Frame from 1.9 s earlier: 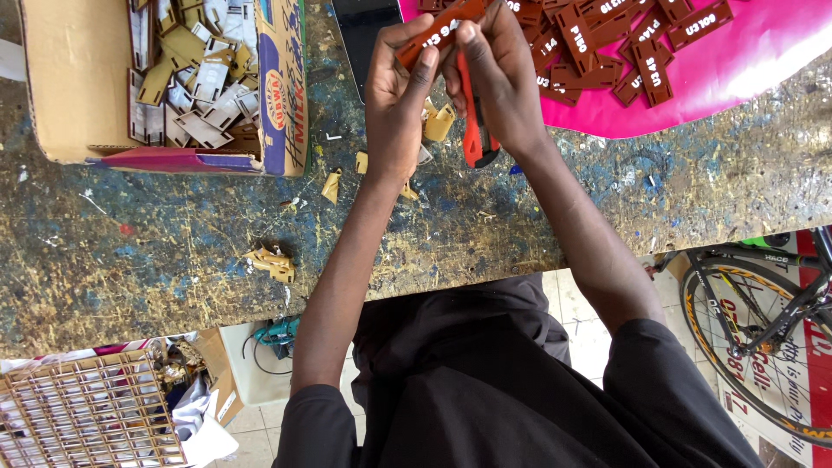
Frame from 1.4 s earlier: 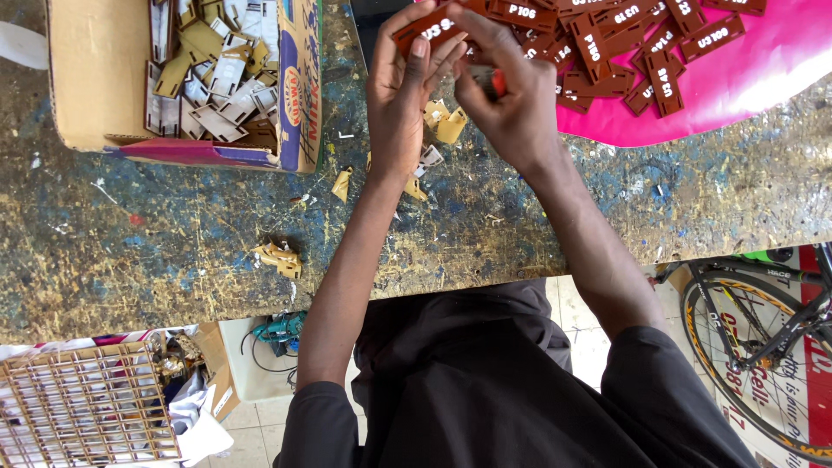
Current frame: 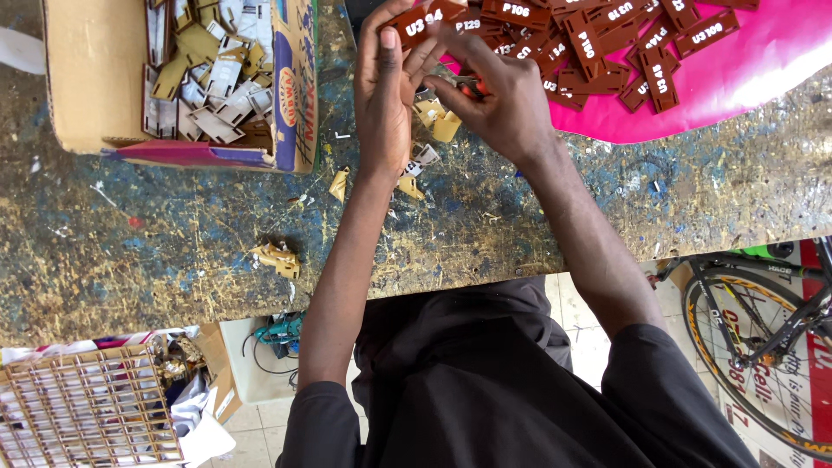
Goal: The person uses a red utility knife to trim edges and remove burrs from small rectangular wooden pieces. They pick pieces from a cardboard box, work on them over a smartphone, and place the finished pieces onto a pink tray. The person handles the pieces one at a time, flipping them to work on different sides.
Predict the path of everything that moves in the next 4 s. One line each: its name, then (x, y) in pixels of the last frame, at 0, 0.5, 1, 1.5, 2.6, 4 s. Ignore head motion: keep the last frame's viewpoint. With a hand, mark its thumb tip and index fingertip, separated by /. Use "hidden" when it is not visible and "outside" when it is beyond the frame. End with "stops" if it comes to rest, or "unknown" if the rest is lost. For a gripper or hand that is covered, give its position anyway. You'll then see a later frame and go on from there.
red utility knife: (476, 87) (470, 91) (466, 124) (466, 124) (468, 122) (510, 91)
brown tag marked U3 94: (424, 22) (426, 22) (443, 27) (451, 33) (454, 32) hidden
left hand: (389, 44)/(408, 7) (391, 40)/(412, 5) (419, 54)/(422, 20) (423, 57)/(430, 25) (423, 59)/(435, 31) (405, 36)/(412, 22)
right hand: (425, 88)/(439, 26) (416, 106)/(425, 31) (456, 52)/(456, 69) (456, 53)/(457, 69) (456, 54)/(452, 66) outside/(549, 6)

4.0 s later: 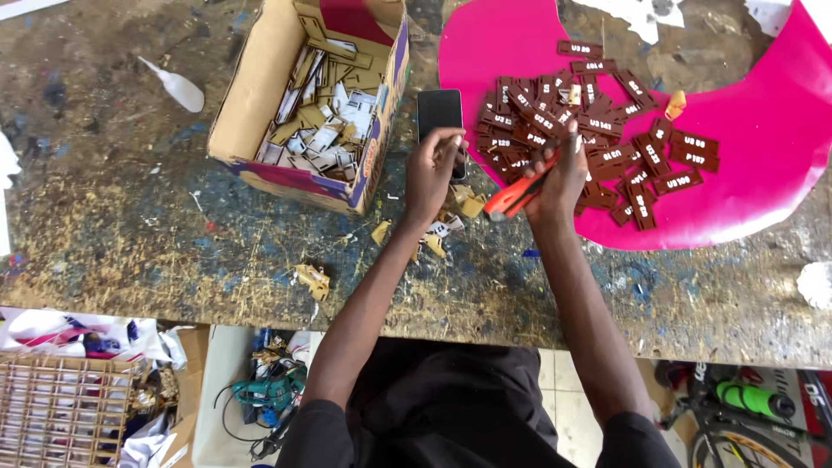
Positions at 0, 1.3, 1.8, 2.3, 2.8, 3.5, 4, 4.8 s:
red utility knife: (523, 190) hidden (364, 264) (398, 278) (435, 294) (485, 190) (469, 194) (490, 162)
brown tag marked U3 129: hidden hidden hidden (321, 86) (339, 257) (458, 145) (433, 125) (443, 114)
bunch of tan paper scraps: (442, 224) (422, 238) (344, 251) (313, 242) (282, 233) stops
left hand: (456, 139)/(462, 132) (341, 112)/(336, 114) (354, 87)/(351, 94) (307, 71)/(330, 47) (357, 253)/(356, 212) (470, 152)/(461, 135) (439, 138)/(429, 110) (458, 140)/(466, 123)
right hand: (575, 123)/(556, 141) (406, 248)/(443, 201) (354, 263)/(354, 242) (310, 248)/(313, 250) (418, 241)/(415, 234) (482, 141)/(483, 143) (471, 150)/(474, 165) (472, 143)/(469, 153)

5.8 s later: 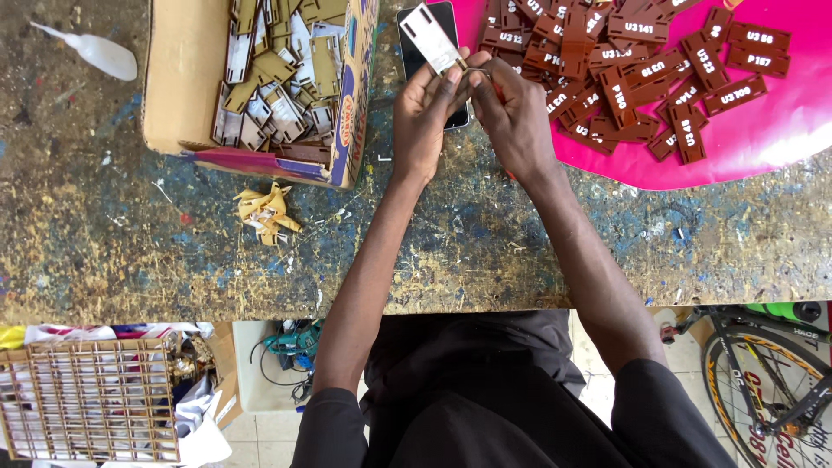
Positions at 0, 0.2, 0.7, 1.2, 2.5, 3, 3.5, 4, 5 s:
red utility knife: (502, 110) (501, 110) (511, 109) (492, 98) (507, 131) (496, 142) (501, 143) (490, 169) (487, 126)
brown tag marked U3 129: (433, 40) (431, 41) (445, 55) (436, 69) (457, 73) (459, 77) (475, 82) (440, 73) (451, 59)
peeled tan backing paper: hidden hidden hidden hidden hidden hidden hidden (434, 153) (424, 211)
left hand: (458, 76)/(466, 49) (455, 74)/(466, 48) (483, 77)/(477, 47) (443, 68)/(435, 53) (452, 73)/(462, 54) (456, 74)/(469, 51) (452, 75)/(488, 70) (409, 60)/(436, 55) (423, 66)/(444, 20)
right hand: (470, 77)/(467, 92) (472, 75)/(468, 93) (480, 69)/(482, 111) (467, 85)/(475, 107) (480, 86)/(488, 122) (479, 91)/(484, 105) (497, 79)/(498, 93) (467, 161)/(466, 170) (495, 71)/(483, 80)

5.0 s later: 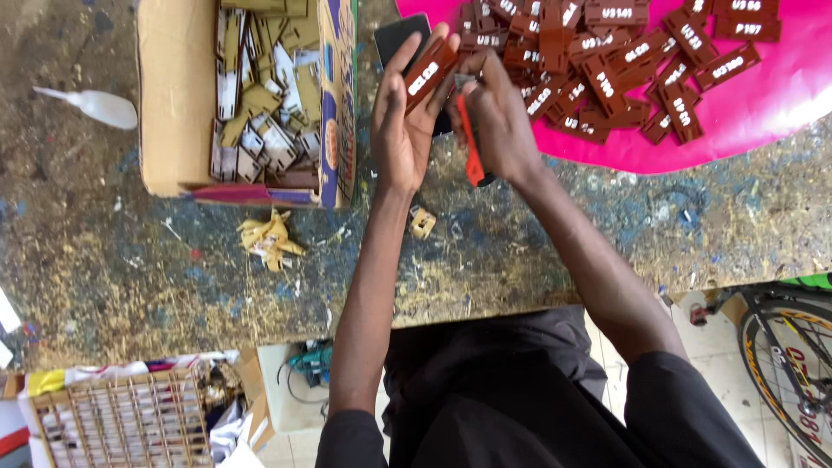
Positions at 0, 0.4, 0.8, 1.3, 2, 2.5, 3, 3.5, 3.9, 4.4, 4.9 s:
red utility knife: (469, 135) (469, 135) (469, 141) (478, 147) (481, 150) (485, 140) (473, 142) (488, 129) (494, 135) (495, 132) (480, 140)
brown tag marked U3 129: (426, 75) (430, 76) (436, 76) (446, 82) (416, 73) (441, 75) (424, 60) (430, 68) (421, 75) (433, 88) (422, 84)
left hand: (399, 86)/(415, 38) (399, 92)/(425, 56) (412, 94)/(439, 49) (443, 103)/(460, 52) (398, 92)/(404, 44) (427, 95)/(430, 65) (423, 91)/(413, 65) (431, 92)/(424, 73) (430, 94)/(427, 76) (431, 89)/(434, 82) (420, 89)/(420, 71)
right hand: (470, 82)/(460, 91) (448, 86)/(450, 108) (452, 82)/(451, 102) (457, 77)/(463, 106) (435, 105)/(440, 101) (450, 83)/(452, 89) (461, 82)/(456, 98) (453, 82)/(460, 83) (447, 92)/(457, 87) (460, 77)/(464, 78) (464, 73)/(468, 90)

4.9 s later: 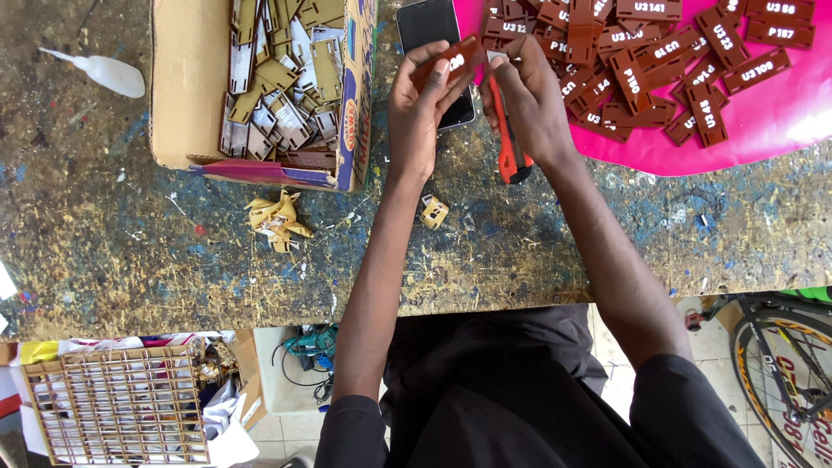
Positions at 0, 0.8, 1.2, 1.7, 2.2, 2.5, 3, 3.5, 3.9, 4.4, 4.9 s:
red utility knife: (504, 127) (497, 132) (498, 131) (496, 133) (502, 139) (503, 138) (495, 153) (511, 157) (507, 165) (398, 277) (374, 244)
brown tag marked U3 129: (447, 65) (461, 60) (465, 60) (467, 61) (476, 64) (463, 62) (440, 60) (475, 53) (491, 35) (335, 222) (283, 273)
left hand: (446, 70)/(446, 51) (455, 70)/(458, 44) (457, 75)/(462, 46) (462, 75)/(465, 52) (472, 78)/(478, 52) (461, 75)/(462, 48) (439, 66)/(437, 43) (482, 49)/(480, 31) (484, 31)/(478, 15) (327, 239)/(322, 205) (274, 306)/(271, 266)
right hand: (494, 56)/(496, 74) (480, 67)/(490, 86) (479, 67)/(491, 86) (479, 66)/(490, 85) (487, 61)/(494, 84) (488, 60)/(498, 81) (454, 109)/(451, 113) (467, 110)/(477, 118) (471, 102)/(481, 121) (360, 255)/(365, 254) (332, 240)/(332, 225)

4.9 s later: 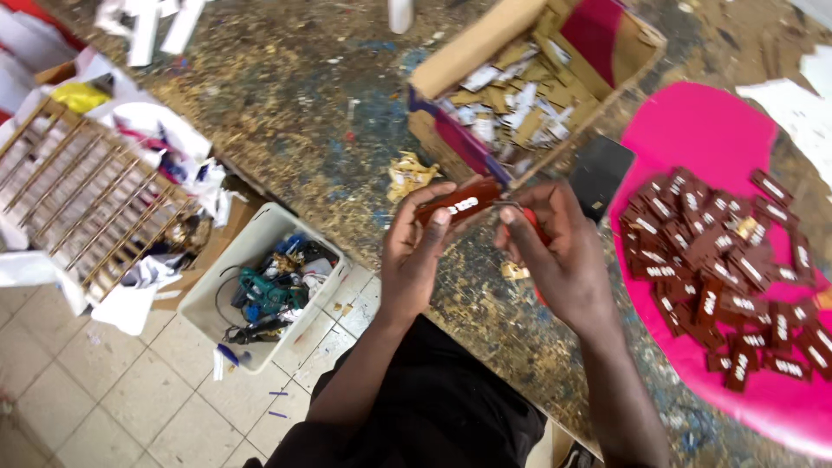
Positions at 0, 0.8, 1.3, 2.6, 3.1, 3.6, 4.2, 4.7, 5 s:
red utility knife: (533, 241) (533, 242) (533, 238) (631, 253) (634, 250) (631, 249) (638, 252) stops
brown tag marked U3 129: (459, 205) (469, 228) (474, 227) (628, 195) stops
left hand: (440, 218)/(448, 195) (453, 239)/(470, 215) (462, 238)/(478, 217) (623, 193)/(631, 182) (619, 201)/(625, 193) stops
right hand: (512, 214)/(516, 207) (497, 234)/(515, 218) (506, 230)/(521, 216) (645, 211)/(659, 208) stops

